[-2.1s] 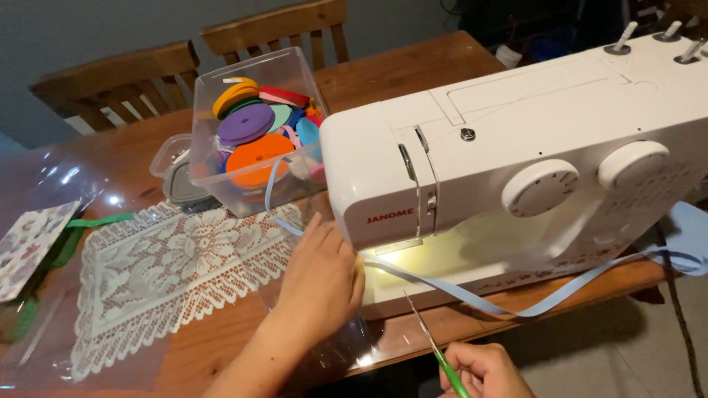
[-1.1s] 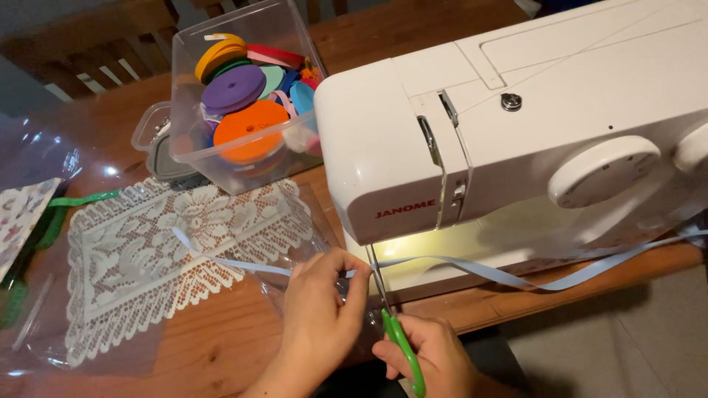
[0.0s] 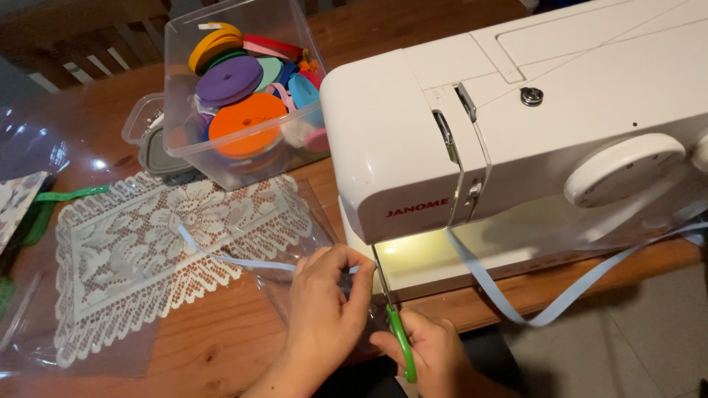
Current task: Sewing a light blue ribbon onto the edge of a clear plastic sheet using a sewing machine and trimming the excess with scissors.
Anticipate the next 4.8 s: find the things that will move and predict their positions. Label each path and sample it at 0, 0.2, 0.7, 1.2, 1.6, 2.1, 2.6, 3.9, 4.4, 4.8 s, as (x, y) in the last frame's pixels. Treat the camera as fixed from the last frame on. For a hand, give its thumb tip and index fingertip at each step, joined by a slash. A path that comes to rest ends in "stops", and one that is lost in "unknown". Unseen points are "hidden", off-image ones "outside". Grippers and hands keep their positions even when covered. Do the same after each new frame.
green-handled scissors: (393, 308) (404, 330) (378, 392) (165, 341) (157, 354) stops
clear plastic sheet with light blue ribbon trim: (288, 304) (288, 295) (300, 280) (272, 287) (277, 282) (283, 282) (124, 376) (251, 323) (257, 311) (248, 312)
left hand: (367, 266)/(365, 277) (361, 254)/(361, 257) (393, 385)/(406, 351) (180, 324)/(164, 321) (251, 311)/(244, 300) (210, 285)/(159, 265) outside outside/(259, 373) outside/(226, 396) outside
right hand: (373, 338)/(404, 350) (389, 375)/(418, 366) (412, 360)/(421, 372) (319, 397)/(320, 373) (263, 350)/(279, 348) (400, 282)/(388, 248) (270, 259)/(272, 242) (336, 361)/(327, 345) (290, 382)/(267, 331) (295, 386)/(269, 352)

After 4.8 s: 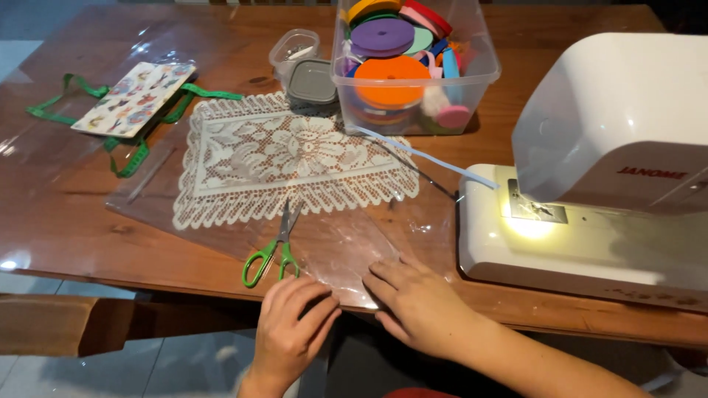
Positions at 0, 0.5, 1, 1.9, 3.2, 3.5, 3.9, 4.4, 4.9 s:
clear plastic sheet with light blue ribbon trim: (382, 232) (382, 226) (368, 236) (360, 241) (378, 197) (382, 204) (385, 200) (316, 193) (332, 271)
left hand: (338, 310)/(336, 300) (356, 329)/(332, 292) (294, 256)/(276, 231) (246, 255)/(243, 242) (294, 161)/(287, 163) (376, 256)/(380, 215) (394, 256)/(410, 235) (166, 194)/(182, 170) (230, 308)/(237, 293)
right hand: (378, 317)/(364, 280) (362, 301)/(364, 275) (409, 221)/(408, 223) (437, 242)/(437, 209) (470, 102)/(463, 86) (464, 107)/(457, 89) (469, 103)/(462, 89) (461, 110)/(442, 109) (447, 197)/(436, 170)

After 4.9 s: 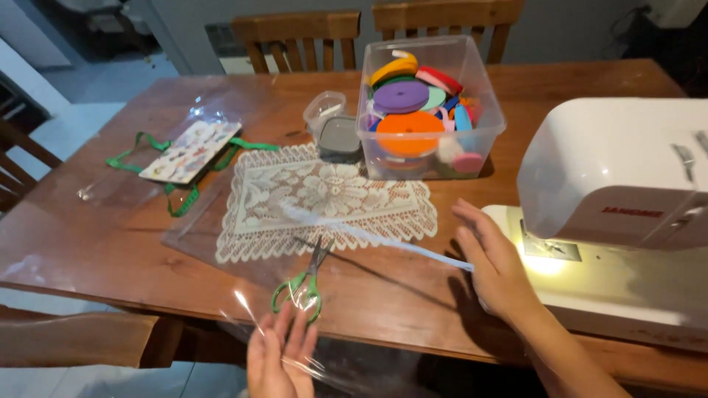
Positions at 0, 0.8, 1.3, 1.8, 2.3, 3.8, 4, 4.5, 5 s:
clear plastic sheet with light blue ribbon trim: (360, 298) (342, 336) (348, 339) (347, 335) (334, 311) (358, 291) (358, 289) (354, 378) outside
left hand: (266, 331)/(272, 319) (282, 366)/(263, 344) (281, 373)/(261, 352) (277, 371)/(234, 362) (268, 367)/(219, 361) (310, 284)/(306, 291) (303, 298)/(301, 306) outside outside
right hand: (462, 231)/(452, 208) (424, 270)/(437, 271) (479, 369)/(489, 374) (460, 368)/(455, 341) (400, 337)/(414, 314) (402, 299)/(416, 311) (406, 311)/(413, 315) outside (406, 385)/(395, 381)

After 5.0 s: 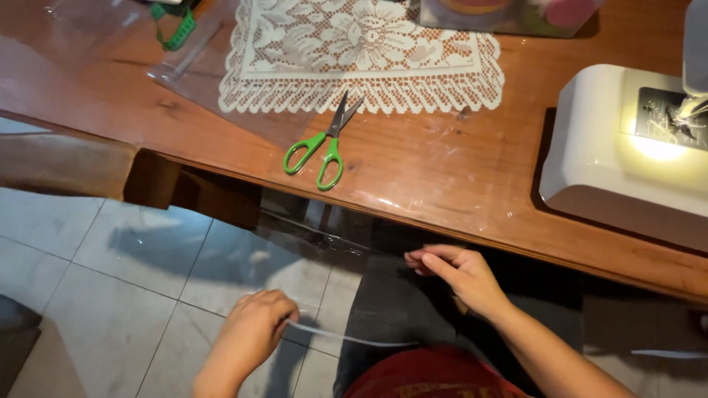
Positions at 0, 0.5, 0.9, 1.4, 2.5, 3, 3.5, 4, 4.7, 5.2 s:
green-handled scissors: (332, 135) (332, 135) (332, 135) (332, 135) (332, 135) (332, 135) (332, 135) (327, 148) (310, 291) (452, 242)
clear plastic sheet with light blue ribbon trim: (348, 271) (367, 274) (368, 264) (363, 233) (391, 120) (409, 144) (422, 140) (426, 144) (419, 153) (419, 153)
left hand: (283, 325)/(294, 324) (300, 233)/(303, 213) (244, 240)/(241, 240) (34, 153)/(14, 166) (292, 49)/(284, 28) (300, 175)/(294, 175) (293, 164)/(301, 160) (306, 160)/(302, 133) (314, 294)/(318, 274) (359, 222)/(341, 187)
right hand: (426, 259)/(413, 254) (441, 272)/(424, 281) (506, 262)/(527, 227) outside (534, 67)/(540, 54) (568, 112)/(557, 105) (556, 219)/(539, 189) (505, 235)/(508, 217) (399, 302)/(373, 285) (451, 307)/(446, 275)

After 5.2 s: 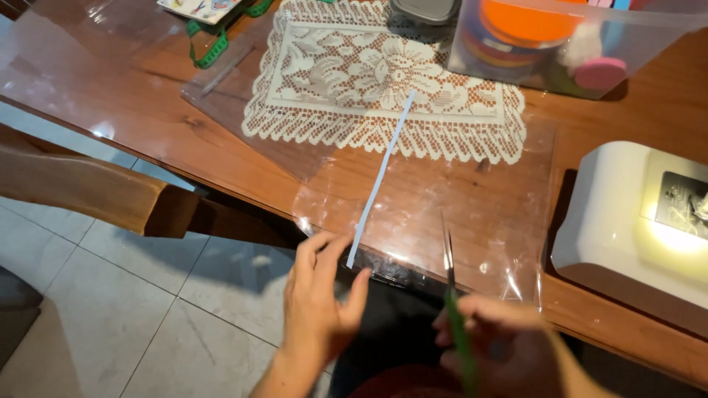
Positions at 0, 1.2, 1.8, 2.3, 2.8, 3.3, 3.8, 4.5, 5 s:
green-handled scissors: (451, 293) (390, 289) (390, 291) (373, 283) (266, 114) (270, 121) stops
clear plastic sheet with light blue ribbon trim: (429, 210) (420, 202) (426, 201) (411, 201) (422, 203) (435, 214) (430, 257) (404, 211) (408, 217)
left hand: (363, 269)/(349, 234) (345, 273)/(344, 283) (353, 278)/(345, 291) (295, 284)/(329, 278) (268, 110)/(270, 122) (334, 239)/(344, 265) (342, 244)/(341, 234) (331, 123)/(329, 104) (351, 135)/(345, 121)
right hand: (444, 363)/(442, 329) (387, 315)/(436, 321) (390, 322)/(425, 308) (372, 326)/(395, 282) (430, 315)/(438, 261) (514, 327)/(489, 300) (463, 183)/(480, 179) (518, 151)/(543, 117) (514, 162)/(523, 160)

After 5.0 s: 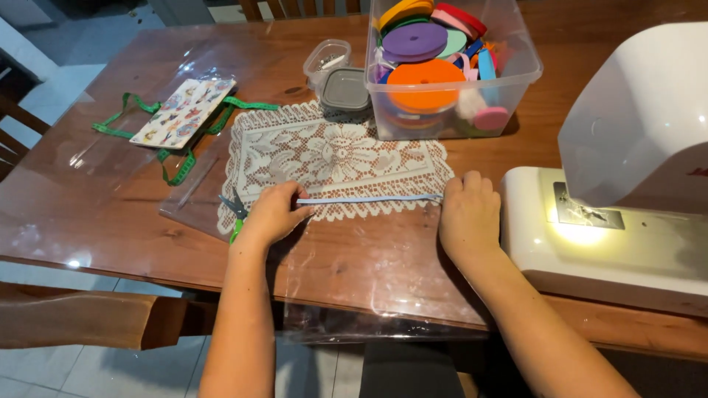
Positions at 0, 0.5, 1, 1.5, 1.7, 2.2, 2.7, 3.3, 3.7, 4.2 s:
left hand: (311, 211)/(304, 200) (302, 205)/(303, 206) (302, 210)/(302, 206) (290, 209)/(285, 190) (254, 266)/(254, 285) (295, 328)/(311, 319) (298, 335)/(294, 320) (299, 339)/(291, 324) (296, 339)/(300, 334) (291, 338)/(298, 340)
right hand: (449, 200)/(455, 198) (450, 192)/(457, 198) (450, 202)/(461, 201) (451, 204)/(464, 199) (435, 216)/(443, 178) (420, 338)/(392, 317) (351, 249)/(352, 238) (305, 210)/(316, 204) (308, 212)/(318, 207) (300, 205)/(306, 204)

